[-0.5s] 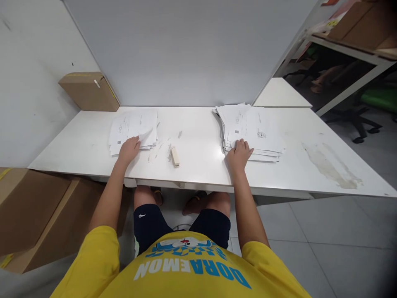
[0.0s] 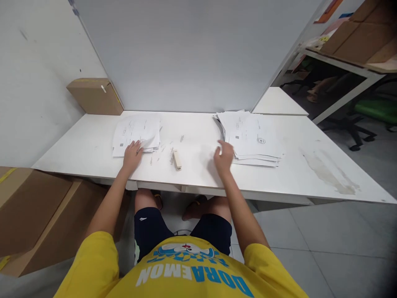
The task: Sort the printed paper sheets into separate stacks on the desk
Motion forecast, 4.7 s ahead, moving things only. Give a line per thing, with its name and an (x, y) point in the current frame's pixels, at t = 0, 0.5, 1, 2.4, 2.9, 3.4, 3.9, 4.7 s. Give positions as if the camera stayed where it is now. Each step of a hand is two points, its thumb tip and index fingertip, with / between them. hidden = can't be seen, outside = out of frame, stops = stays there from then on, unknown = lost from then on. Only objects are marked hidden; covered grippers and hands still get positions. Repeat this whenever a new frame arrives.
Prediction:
bundle of large stamped sheets: (136, 133) (134, 133) (137, 132) (138, 142) (120, 104) (124, 127) (119, 130) (120, 133)
left hand: (142, 149)/(142, 142) (143, 150)/(146, 143) (131, 140)/(125, 133) (119, 145)/(122, 145) (110, 145)/(107, 134) (109, 149)/(106, 138) (103, 147)/(102, 135) (103, 149)/(100, 133)
right hand: (218, 148)/(215, 141) (153, 136)/(154, 136) (154, 137)/(156, 135) (152, 140)/(154, 137) (150, 137)/(152, 125) (151, 143)/(153, 139) (143, 134)/(145, 131) (143, 141)/(145, 139)

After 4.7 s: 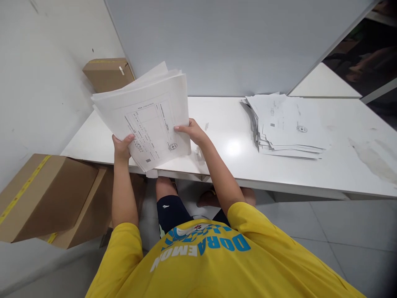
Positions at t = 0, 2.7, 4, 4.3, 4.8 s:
bundle of large stamped sheets: (147, 118) (269, 170) (253, 179) (256, 179) (253, 178)
cream stapler: hidden (215, 145) (206, 145) stops
left hand: (134, 136)/(127, 118) (231, 149)/(233, 145) (208, 160)/(208, 145) stops
right hand: (174, 127)/(173, 125) (285, 185)/(285, 178) (250, 198)/(254, 190) (252, 199)/(256, 191) (249, 195)/(252, 188)

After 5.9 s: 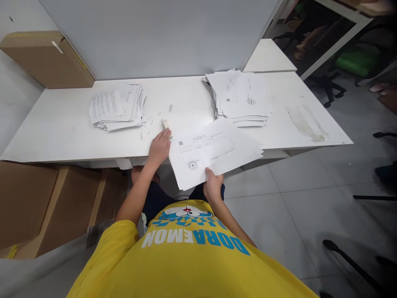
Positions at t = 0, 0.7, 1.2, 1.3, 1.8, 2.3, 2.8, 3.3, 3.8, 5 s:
bundle of large stamped sheets: (211, 152) (211, 153) (211, 152) (212, 151) (256, 130) (254, 83) (240, 87) (236, 94) stops
left hand: (170, 141)/(172, 131) (170, 139)/(172, 131) (168, 139)/(173, 131) (168, 139)/(172, 131) (167, 136)/(170, 129) (166, 138)/(169, 130) (166, 137)/(169, 129) (163, 137)/(169, 127) (167, 140)/(169, 126) (125, 123)/(115, 112)
right hand: (207, 168)/(212, 160) (208, 168)/(212, 161) (208, 167)/(213, 161) (208, 167)/(212, 160) (237, 156)/(242, 151) (265, 94)/(266, 88) (252, 90)/(253, 87) (270, 89)/(271, 88) (254, 103)/(252, 96) (220, 126)/(219, 114)

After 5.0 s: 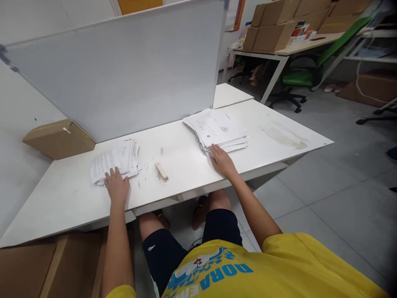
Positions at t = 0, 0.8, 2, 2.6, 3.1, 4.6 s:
small sheets with paragraphs of text: (105, 165) (104, 179) (143, 217) (153, 207) (181, 207) (192, 181)
left hand: (126, 176)/(117, 167) (123, 179)/(127, 175) (163, 239)/(166, 227) (121, 217)/(134, 203) (167, 205)/(167, 193) (174, 182)/(172, 171)
right hand: (212, 157)/(208, 147) (216, 158)/(212, 150) (153, 218)/(151, 215) (166, 210)/(162, 205) (191, 204)/(188, 198) (191, 192)/(188, 183)

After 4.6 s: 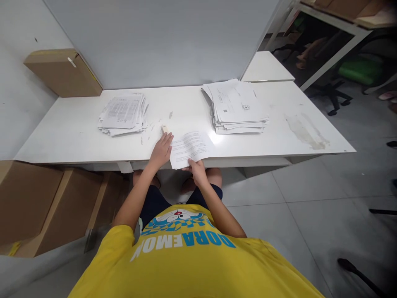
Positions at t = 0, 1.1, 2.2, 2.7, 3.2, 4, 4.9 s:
small sheets with paragraphs of text: (191, 149) (192, 150) (236, 106) stops
left hand: (174, 146)/(174, 135) (169, 146)/(175, 139) (135, 130)/(134, 118) (133, 131)/(136, 119) (126, 119)/(126, 121) (127, 120)/(128, 122) (133, 126)/(125, 119)
right hand: (187, 159)/(187, 151) (191, 160)/(189, 158) (248, 109)/(254, 100) (238, 133)/(238, 126) (238, 133)/(236, 128) stops

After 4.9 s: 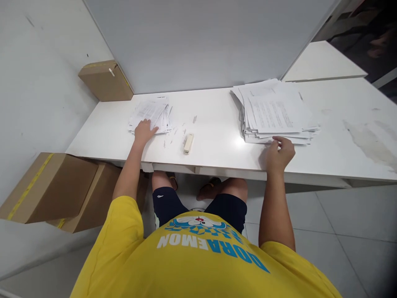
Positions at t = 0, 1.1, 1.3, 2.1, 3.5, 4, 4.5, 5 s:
small sheets with printed tables: (149, 114) (150, 116) (149, 113) (164, 139) (214, 146) (227, 168) (224, 169) (215, 170)
small printed form sheet: hidden hidden hidden (144, 116) (151, 114) (153, 124) stops
left hand: (157, 127)/(150, 120) (153, 131)/(155, 125) (154, 127)/(157, 124) (165, 156)/(168, 154) (138, 113)/(135, 111) (202, 169)/(201, 156) (196, 170)/(192, 166) (190, 158)/(183, 145)
right hand: (276, 144)/(271, 138) (274, 146)/(267, 139) (273, 146)/(266, 139) (170, 149)/(169, 149) (223, 157)/(223, 153) (233, 177)/(233, 171) (228, 181)/(232, 172) (209, 181)/(210, 172)

